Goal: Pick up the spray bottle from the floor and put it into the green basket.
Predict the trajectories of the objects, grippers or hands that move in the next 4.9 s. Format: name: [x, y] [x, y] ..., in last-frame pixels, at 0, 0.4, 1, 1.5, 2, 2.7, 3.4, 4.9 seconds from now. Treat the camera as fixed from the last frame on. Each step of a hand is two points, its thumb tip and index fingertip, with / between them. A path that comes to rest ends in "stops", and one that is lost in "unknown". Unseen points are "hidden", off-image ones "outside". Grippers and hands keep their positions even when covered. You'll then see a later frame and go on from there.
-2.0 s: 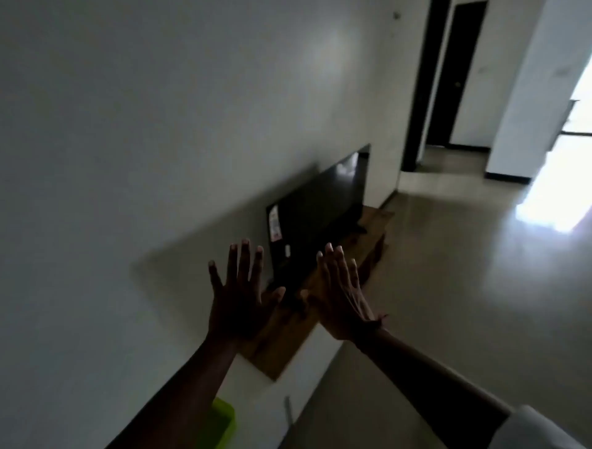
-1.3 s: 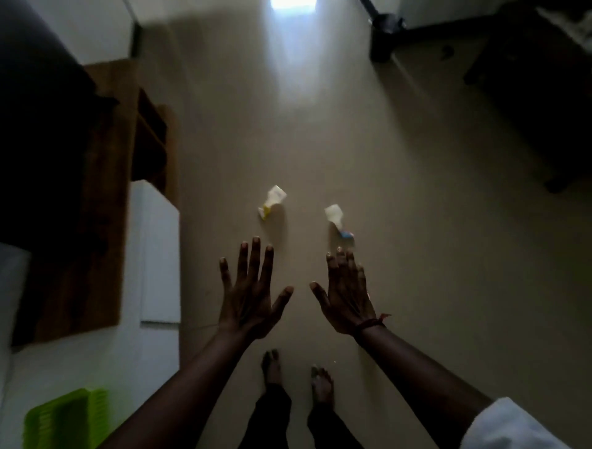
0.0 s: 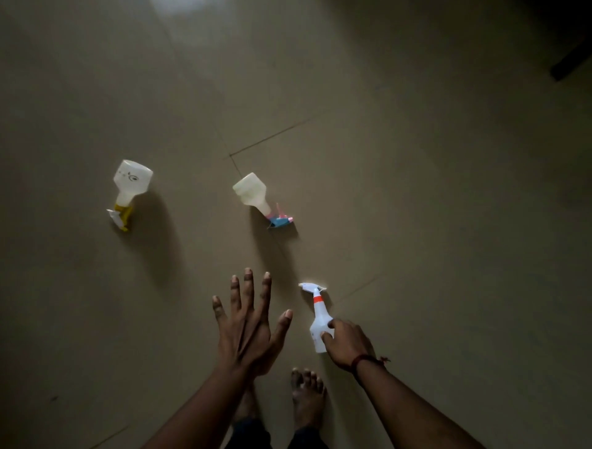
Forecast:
white spray bottle with red collar: [320, 320] [321, 323] [314, 301] [280, 297] hidden hidden hidden outside
left hand: [287, 310]/[264, 272] [282, 287]/[266, 261] [267, 281]/[247, 254] [162, 279]/[130, 237] unknown
right hand: [322, 332]/[327, 326] [309, 307]/[319, 310] [306, 289]/[314, 286] [270, 281]/[286, 261] unknown

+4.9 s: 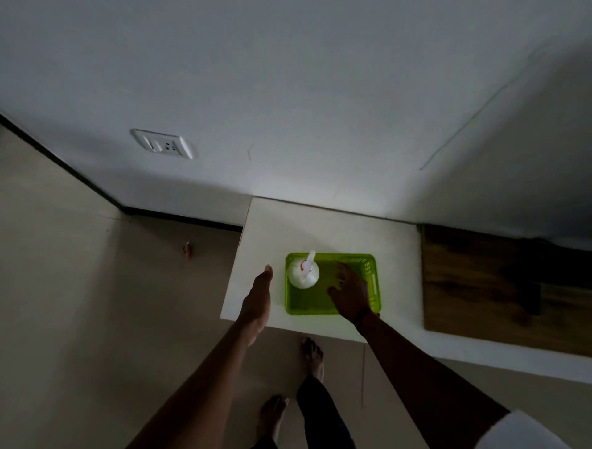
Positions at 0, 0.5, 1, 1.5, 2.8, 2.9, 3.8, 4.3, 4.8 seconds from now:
left hand: [266, 266]/[267, 267] [314, 321]/[312, 312] outside/[485, 447] outside outside outside outside outside outside
right hand: [329, 291]/[340, 265] [393, 363]/[413, 334] outside outside outside outside outside outside outside

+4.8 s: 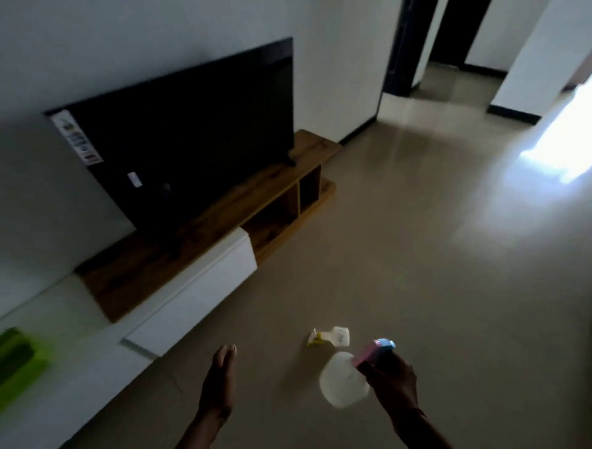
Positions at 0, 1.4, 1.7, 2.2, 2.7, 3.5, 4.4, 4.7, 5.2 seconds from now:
spray bottle with blue and pink trigger: [351, 373] outside outside outside outside outside stops
left hand: [230, 350]/[226, 342] outside outside outside outside outside [165, 324]/[169, 323] [228, 304]/[229, 306] [267, 305]/[266, 305]
right hand: [352, 366]/[360, 360] outside outside outside outside outside [223, 351]/[235, 326] [278, 332]/[284, 314] [313, 322]/[307, 314]

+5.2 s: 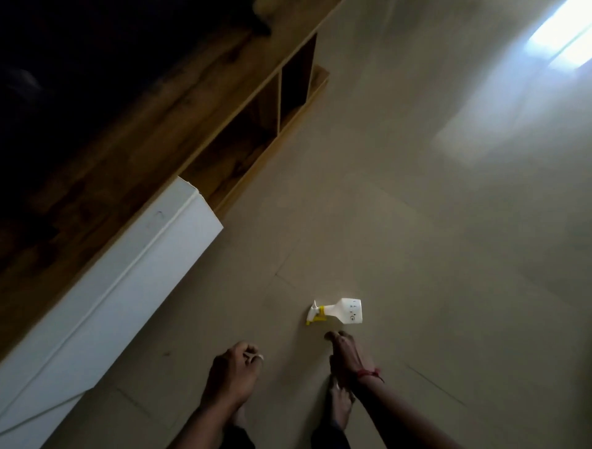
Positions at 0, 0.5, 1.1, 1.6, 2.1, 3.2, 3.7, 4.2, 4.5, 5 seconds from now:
spray bottle with yellow trigger: [339, 311] [341, 313] [328, 327] [301, 326] [215, 385] outside outside outside outside outside
left hand: [261, 357]/[259, 355] [277, 327]/[277, 325] [264, 335]/[264, 334] [218, 314]/[218, 311] [55, 382]/[71, 368] unknown
right hand: [340, 358]/[325, 335] [329, 310]/[325, 306] [317, 312]/[318, 302] [277, 290]/[279, 290] [138, 347]/[145, 365] unknown

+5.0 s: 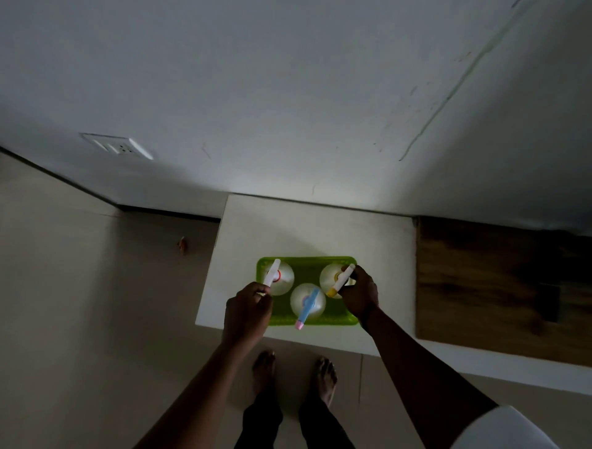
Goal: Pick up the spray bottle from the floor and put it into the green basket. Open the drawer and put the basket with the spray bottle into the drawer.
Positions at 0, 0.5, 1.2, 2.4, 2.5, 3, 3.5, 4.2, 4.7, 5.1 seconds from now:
white drawer: [486, 375] [486, 375] [486, 375] [486, 375] [517, 378] [516, 378] [513, 380] [507, 396] [506, 417] [509, 427]
left hand: [267, 295]/[270, 293] [268, 304]/[273, 301] [276, 354]/[277, 351] [440, 417]/[439, 376] [441, 415]/[440, 375] [446, 426]/[446, 379] [445, 434]/[443, 384] outside/[432, 409] outside outside
right hand: [335, 287]/[341, 271] [354, 306]/[365, 278] [361, 370]/[367, 351] [481, 406]/[480, 375] [477, 409]/[477, 377] [478, 418]/[478, 379] [477, 417]/[481, 377] outside/[477, 417] outside outside

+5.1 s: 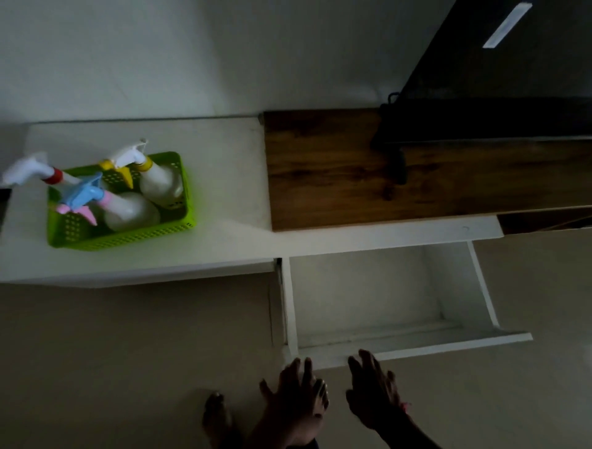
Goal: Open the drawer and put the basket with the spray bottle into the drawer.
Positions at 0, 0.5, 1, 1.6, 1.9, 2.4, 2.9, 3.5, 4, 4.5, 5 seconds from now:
white spray bottle with red collar: [61, 181] [61, 181] [61, 181] [109, 243] [171, 281] [315, 299] [343, 289] [335, 284] [341, 284] [346, 286] [346, 286]
spray bottle with blue and pink trigger: [118, 207] [118, 207] [118, 207] [154, 268] [220, 306] [357, 325] [378, 309] [363, 303] [368, 302] [373, 304] [373, 304]
spray bottle with yellow trigger: [154, 178] [154, 178] [154, 178] [190, 236] [254, 269] [388, 294] [402, 283] [386, 281] [390, 281] [394, 284] [394, 284]
green plastic basket: [121, 203] [121, 203] [124, 201] [156, 256] [218, 293] [351, 313] [374, 302] [360, 295] [366, 295] stops
left hand: [325, 396]/[309, 357] [88, 273]/[70, 277] [64, 235]/[63, 242] [91, 291]/[98, 288] [158, 334]/[154, 343] [299, 348]/[296, 351] [331, 333]/[332, 326] [327, 321]/[319, 312] [339, 321]/[331, 309] [334, 411]/[336, 367] [383, 394]/[339, 360]
right hand: [348, 386]/[350, 351] [191, 233]/[205, 227] [178, 213]/[190, 209] [220, 276]/[222, 270] [290, 312]/[288, 303] [416, 341]/[412, 327] [426, 315]/[423, 317] [401, 304]/[403, 307] [404, 315]/[401, 310] [401, 379]/[404, 356] [392, 391]/[408, 344]

